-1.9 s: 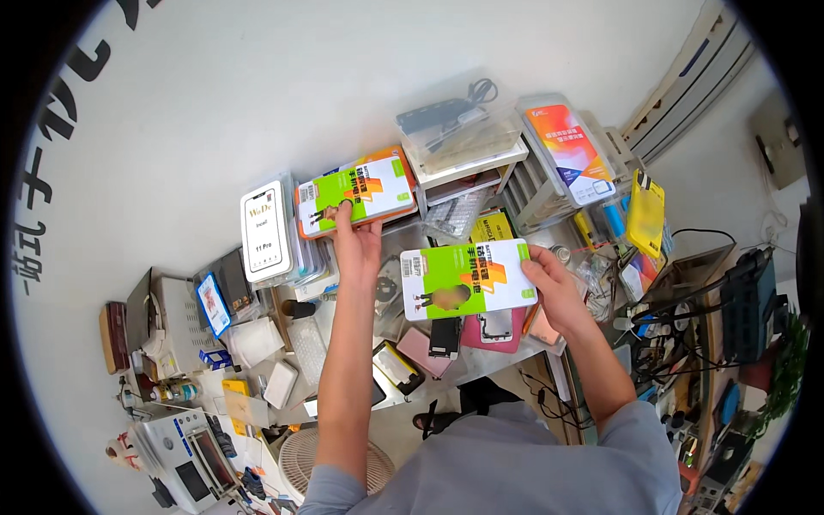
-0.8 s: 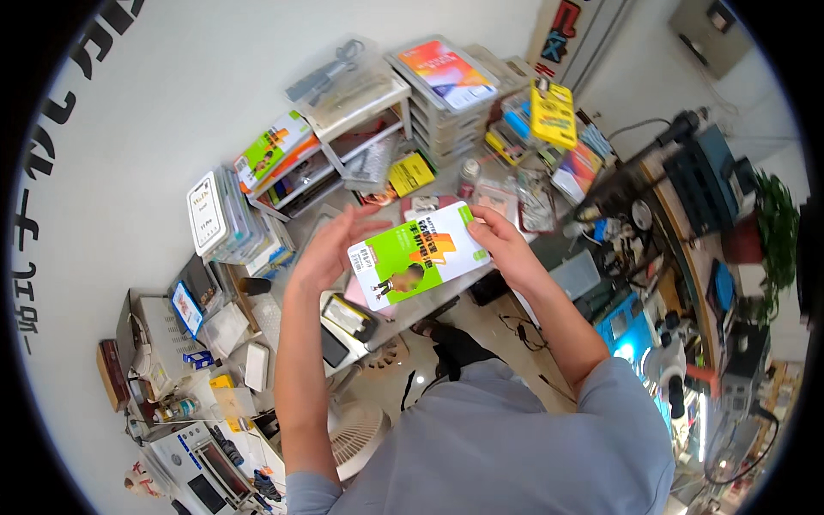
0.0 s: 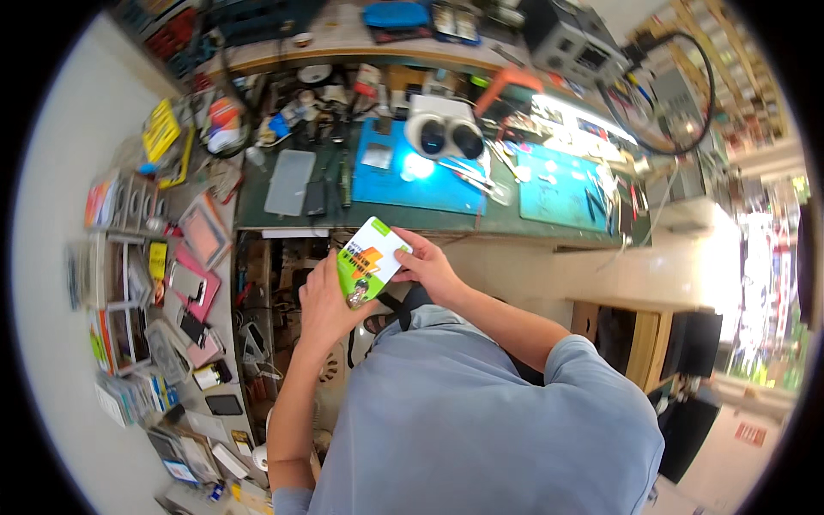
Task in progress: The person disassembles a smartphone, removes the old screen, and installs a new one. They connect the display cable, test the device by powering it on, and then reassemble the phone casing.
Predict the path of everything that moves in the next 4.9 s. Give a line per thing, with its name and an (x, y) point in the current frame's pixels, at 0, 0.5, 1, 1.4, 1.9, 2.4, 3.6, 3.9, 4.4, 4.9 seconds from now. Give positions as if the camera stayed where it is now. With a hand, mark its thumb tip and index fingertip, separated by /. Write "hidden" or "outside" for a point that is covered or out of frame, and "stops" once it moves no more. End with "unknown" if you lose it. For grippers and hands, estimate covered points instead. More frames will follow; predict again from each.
green and white hinged battery box: (373, 260) (520, 226) (541, 218) (539, 215) (538, 216) (535, 206) (540, 200) stops
black phone body with exposed battery: hidden hidden hidden hidden (518, 224) (521, 222) (545, 247) (540, 243) (538, 245) (546, 244)
left hand: (371, 306)/(330, 251) (495, 259)/(486, 211) (523, 244)/(515, 202) (524, 239)/(513, 200) (523, 215)/(514, 207) (506, 201)/(509, 178) (536, 242)/(537, 233) (540, 238)/(538, 228) (536, 234)/(537, 229) (529, 220)/(528, 216)
right hand: (395, 251)/(390, 231) (506, 253)/(500, 236) (524, 240)/(518, 235) (522, 238)/(517, 233) (528, 237)/(524, 238) (546, 216)/(546, 219) (565, 243)/(560, 242) (558, 239)/(551, 239) (556, 242)/(550, 241) (569, 244)/(565, 240)

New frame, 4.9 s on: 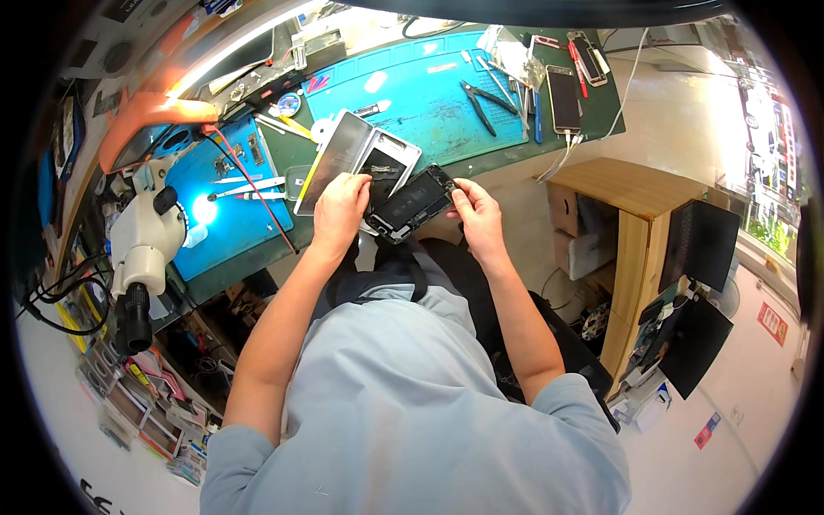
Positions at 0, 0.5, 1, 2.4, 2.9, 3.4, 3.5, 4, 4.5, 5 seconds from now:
green and white hinged battery box: (357, 162) (357, 162) (357, 174) (233, 258) (232, 246) stops
black phone body with exposed battery: (412, 205) (452, 182) (475, 149) (425, 132) (412, 144) (405, 153) (405, 153) (405, 153) (398, 150) (418, 133)
left hand: (368, 187)/(367, 179) (311, 218)/(293, 213) (357, 224)/(355, 224) (260, 280)/(261, 272) (275, 284)/(278, 277) (361, 259)/(341, 251) (361, 253)/(341, 244) (399, 178)/(383, 156) (413, 141)/(398, 115) (399, 146)/(377, 109)
right hand: (453, 189)/(448, 181) (500, 168)/(489, 159) (522, 146)/(515, 139) (468, 111)/(466, 107) (462, 125)/(462, 126) (480, 143)/(472, 138) (478, 143)/(470, 136) (516, 184)/(512, 178) (536, 174)/(535, 168) (560, 182)/(558, 174)

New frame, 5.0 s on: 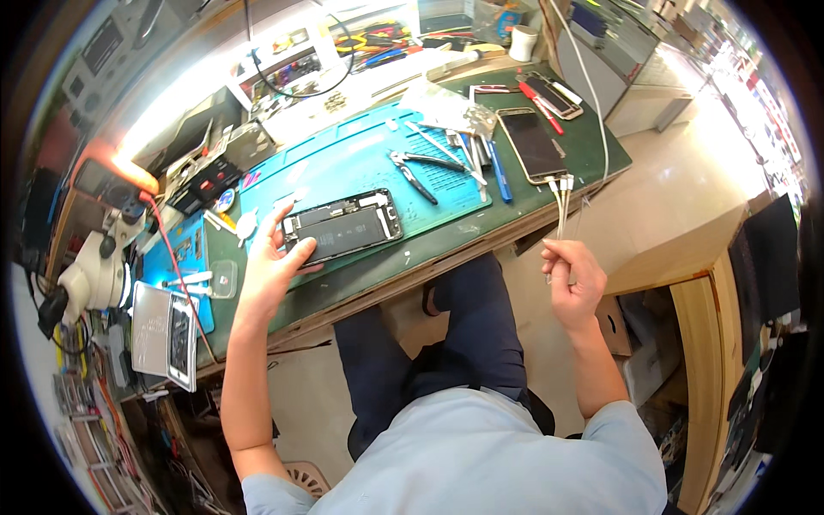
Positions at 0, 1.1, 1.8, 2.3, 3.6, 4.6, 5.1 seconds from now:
black phone body with exposed battery: (341, 227) (344, 237) (352, 243) (353, 247) (344, 247) stops
gold-edged smartphone with black screen: (532, 144) (532, 144) (532, 144) (532, 144) (521, 156) (521, 158) (528, 159)
left hand: (313, 241)/(296, 203) (355, 263)/(342, 216) (361, 282)/(320, 223) (361, 287)/(319, 224) (341, 262)/(287, 218) (339, 264)/(282, 221) (313, 272)/(264, 234)
right hand: (560, 257)/(547, 241) (600, 221)/(587, 205) (529, 190)/(561, 142) (530, 199)/(561, 148) (508, 172)/(542, 123) (510, 181)/(543, 124) (531, 212)/(573, 156)

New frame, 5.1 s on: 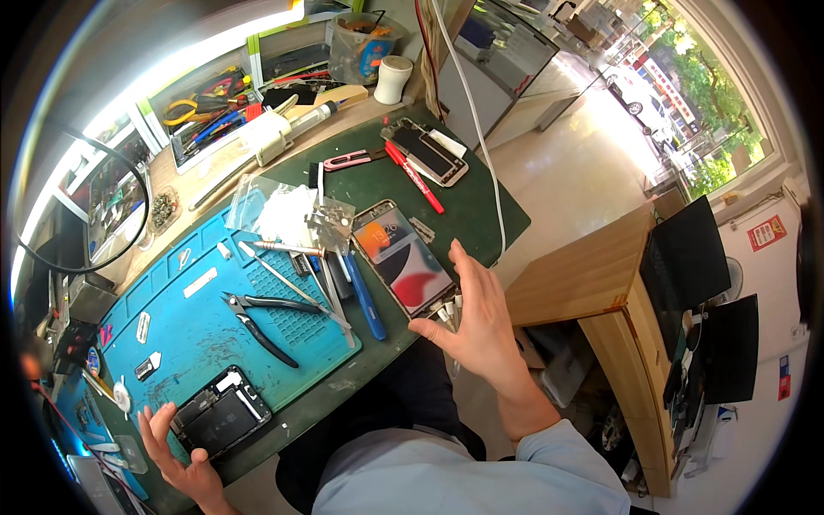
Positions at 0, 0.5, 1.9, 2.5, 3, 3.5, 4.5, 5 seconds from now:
gold-edged smartphone with black screen: (402, 259) (402, 259) (381, 345) (327, 343) (323, 343) (324, 349) (330, 346) (333, 347)
white multi-head charging cable: (449, 319) (449, 319) (450, 397) (409, 395) (418, 383) (426, 381) (425, 394) (425, 392)
left hand: (203, 453)/(140, 408) (193, 451)/(134, 409) (304, 368)/(364, 307) (253, 366)/(307, 305) (236, 364)/(289, 303) (230, 370)/(292, 312) (235, 363)/(300, 309) (235, 361)/(305, 308)
right hand: (413, 325)/(460, 244) (408, 327)/(452, 250) (412, 412)/(450, 336) (397, 437)/(405, 370) (390, 399)/(397, 384) (390, 394)/(401, 383) (425, 412)/(414, 373) (449, 405)/(421, 356)

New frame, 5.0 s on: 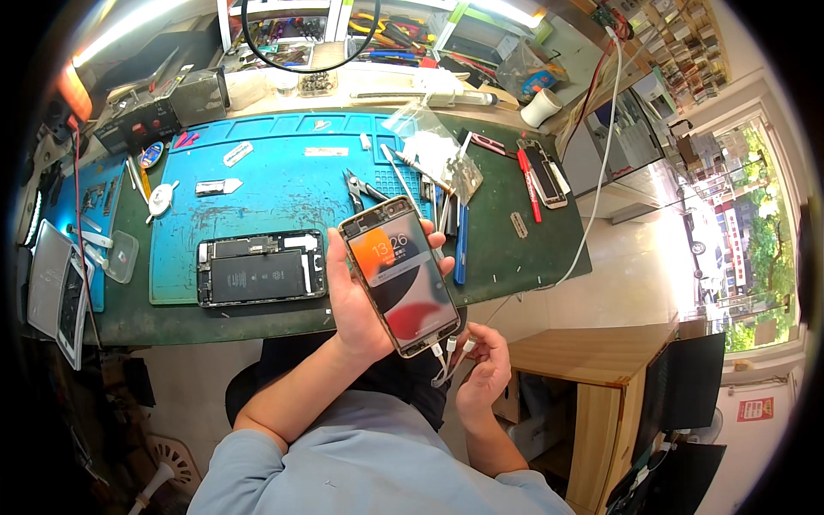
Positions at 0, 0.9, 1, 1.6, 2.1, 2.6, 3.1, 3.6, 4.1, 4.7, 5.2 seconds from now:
gold-edged smartphone with black screen: (399, 277) (400, 276) (400, 276) (400, 276) (400, 277) (402, 268) (401, 275) (392, 274) (389, 270) (430, 272) (497, 248)
white multi-head charging cable: (449, 362) (446, 360) (446, 360) (444, 360) (441, 360) (496, 315) (437, 359) (440, 345) (432, 351) (426, 363) (426, 363)
left hand: (323, 229)/(420, 221) (325, 228)/(423, 225) (325, 228)/(423, 225) (326, 226)/(423, 222) (326, 227)/(421, 220) (329, 229)/(417, 218) (330, 226)/(422, 212) (303, 243)/(392, 208) (298, 237)/(387, 200) (348, 234)/(432, 208) (387, 236)/(398, 162)
right hand: (487, 368)/(471, 323) (497, 357)/(487, 314) (496, 355)/(487, 313) (492, 345)/(490, 301) (470, 345)/(480, 292) (371, 331)/(392, 254) (463, 306)/(492, 253) (429, 342)/(440, 332) (431, 348)/(444, 325) (431, 340)/(479, 260) (510, 304)/(539, 235)

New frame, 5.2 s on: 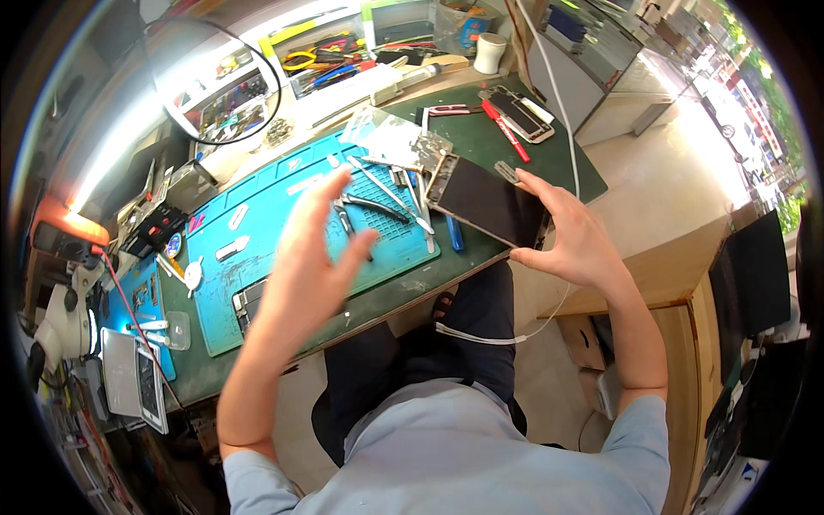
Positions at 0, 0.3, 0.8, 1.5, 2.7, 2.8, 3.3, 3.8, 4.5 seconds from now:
gold-edged smartphone with black screen: (487, 203) (433, 198) (512, 194) (513, 193) (473, 220) (474, 219) (473, 217) stops
black-handled cutting pliers: (360, 212) (360, 212) (395, 198) hidden (368, 176) (368, 176) (368, 176) hidden hidden
blue-handled tool: (455, 233) (455, 233) (455, 233) (463, 120) (479, 143) stops
clear plastic parts bag: (394, 139) (394, 139) (394, 139) (417, 109) stops
bunch of thin metal repair tools: (409, 193) (409, 193) (409, 193) (433, 119) (453, 135) stops
left hand: (365, 233)/(346, 170) (301, 233)/(300, 192) (387, 202)/(385, 185) (440, 163)/(462, 147) (443, 254)/(460, 192) (444, 252)/(461, 190) (428, 184)/(441, 160) (426, 178)/(431, 172) (427, 180)/(437, 165)
right hand: (521, 253)/(523, 174) (479, 243)/(471, 165) (545, 245)/(548, 167) (544, 247)/(544, 164) (511, 243)/(493, 198) (512, 238)/(495, 197) (542, 180)/(541, 152) (522, 212)/(513, 195) (517, 213)/(501, 207)

